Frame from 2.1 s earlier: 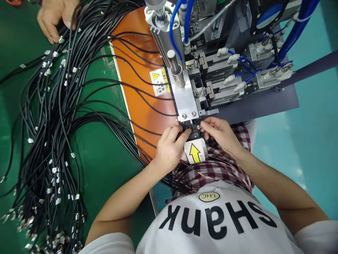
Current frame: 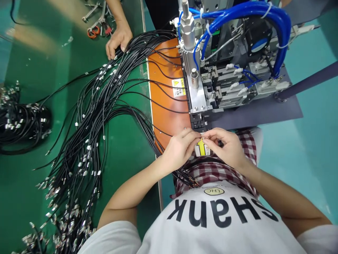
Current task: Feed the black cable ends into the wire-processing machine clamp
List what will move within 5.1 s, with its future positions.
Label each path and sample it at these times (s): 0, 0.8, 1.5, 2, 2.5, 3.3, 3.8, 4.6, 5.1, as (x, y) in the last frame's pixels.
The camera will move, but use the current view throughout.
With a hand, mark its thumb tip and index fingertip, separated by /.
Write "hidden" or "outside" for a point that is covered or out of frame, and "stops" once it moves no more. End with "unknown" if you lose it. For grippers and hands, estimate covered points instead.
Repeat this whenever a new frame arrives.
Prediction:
black cable: (161, 131) (163, 139) (163, 139) (163, 139) (162, 140) (163, 141) stops
left hand: (199, 142)/(203, 140) (203, 140)/(201, 138) (205, 137)/(202, 135) (203, 134)/(201, 134) (203, 135)/(203, 135) (204, 135)/(201, 136) (208, 138)/(203, 139) stops

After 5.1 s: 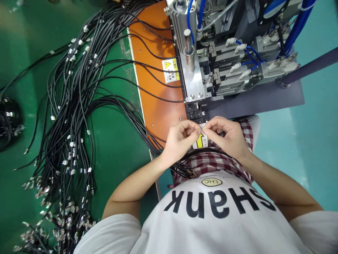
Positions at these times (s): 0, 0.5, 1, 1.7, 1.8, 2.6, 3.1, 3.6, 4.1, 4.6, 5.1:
black cable: (157, 137) (157, 137) (157, 137) (157, 138) (157, 138) (156, 116) stops
left hand: (206, 132)/(201, 133) (205, 131)/(200, 132) (205, 132)/(200, 133) (206, 133)/(201, 133) (206, 133)/(202, 133) (194, 114)/(198, 114) (193, 115)/(199, 113) stops
right hand: (205, 131)/(205, 132) (206, 130)/(208, 131) (205, 130)/(204, 131) (205, 131)/(204, 130) (205, 130)/(205, 132) (205, 111)/(207, 114) (206, 109)/(207, 112) (207, 109)/(207, 113) (207, 110)/(208, 113) (207, 107)/(207, 110) (208, 107)/(209, 112)

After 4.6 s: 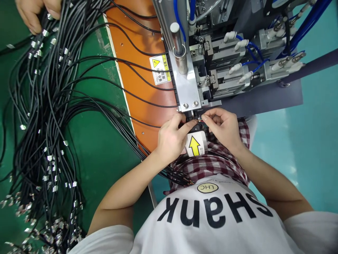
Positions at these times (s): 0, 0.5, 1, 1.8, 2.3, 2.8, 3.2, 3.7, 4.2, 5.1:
black cable: (145, 123) (145, 124) (146, 123) (145, 121) (141, 119) (142, 119) (143, 110) stops
left hand: (186, 127)/(196, 121) (186, 127)/(196, 121) (187, 125)/(193, 122) (183, 128)/(191, 123) (172, 135)/(180, 127) (173, 138)/(180, 129) (172, 176)/(178, 173) (173, 159)/(177, 153) (188, 155)/(190, 151) (198, 151)/(196, 146)
right hand: (203, 117)/(204, 119) (205, 115)/(206, 120) (205, 116)/(203, 119) (209, 121)/(203, 116) (201, 118)/(203, 121) (216, 124)/(212, 125) (229, 133)/(226, 133) (205, 164)/(200, 155) (205, 152)/(203, 145) (196, 149)/(198, 148)

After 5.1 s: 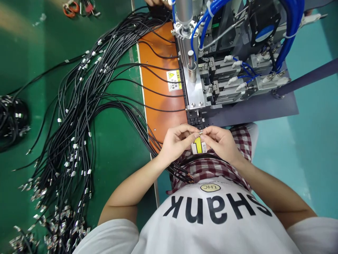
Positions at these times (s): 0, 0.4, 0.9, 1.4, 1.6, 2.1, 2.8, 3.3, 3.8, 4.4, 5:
black cable: (155, 141) (155, 139) (156, 141) (157, 140) (157, 140) (158, 139) (158, 139) (158, 139) (159, 133) (161, 129) (161, 128)
left hand: (202, 136)/(199, 135) (201, 132)/(197, 132) (204, 135)/(199, 136) (204, 134)/(198, 135) (203, 134)/(198, 135) (203, 133)/(198, 135) (200, 131)/(198, 135) (200, 133)/(198, 135) (193, 123)/(196, 123) (193, 122)/(199, 119) (191, 123)/(199, 118)
right hand: (200, 138)/(201, 138) (200, 135)/(201, 137) (203, 132)/(203, 134) (199, 135)/(201, 134) (200, 133)/(202, 134) (200, 133)/(202, 134) (204, 129)/(202, 131) (201, 132)/(203, 135) (206, 118)/(208, 122) stops

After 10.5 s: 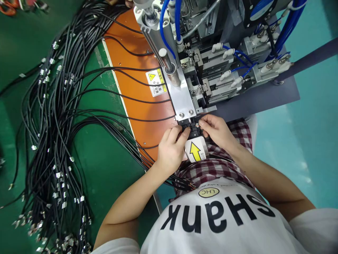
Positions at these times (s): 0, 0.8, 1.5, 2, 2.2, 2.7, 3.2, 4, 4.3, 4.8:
black cable: (148, 147) (143, 152) (134, 139) (133, 109) (131, 105) (136, 104) stops
black cable: hidden hidden hidden (142, 146) (146, 140) (132, 158) (136, 158) (138, 158) stops
left hand: (183, 138)/(191, 129) (174, 147)/(178, 133) (164, 133)/(161, 118) (124, 119)/(128, 117) (126, 114)/(128, 109) (164, 177)/(168, 177) (176, 161)/(182, 156) (192, 158)/(196, 154) (192, 158)/(195, 154) (192, 158)/(194, 148)
right hand: (197, 121)/(200, 126) (203, 121)/(204, 126) (216, 135)/(216, 137) (225, 135)/(224, 137) (225, 137)/(224, 139) (220, 145)/(221, 148) (199, 156)/(196, 148) (199, 154)/(200, 150) (196, 158)/(200, 152) (196, 155)/(197, 153)

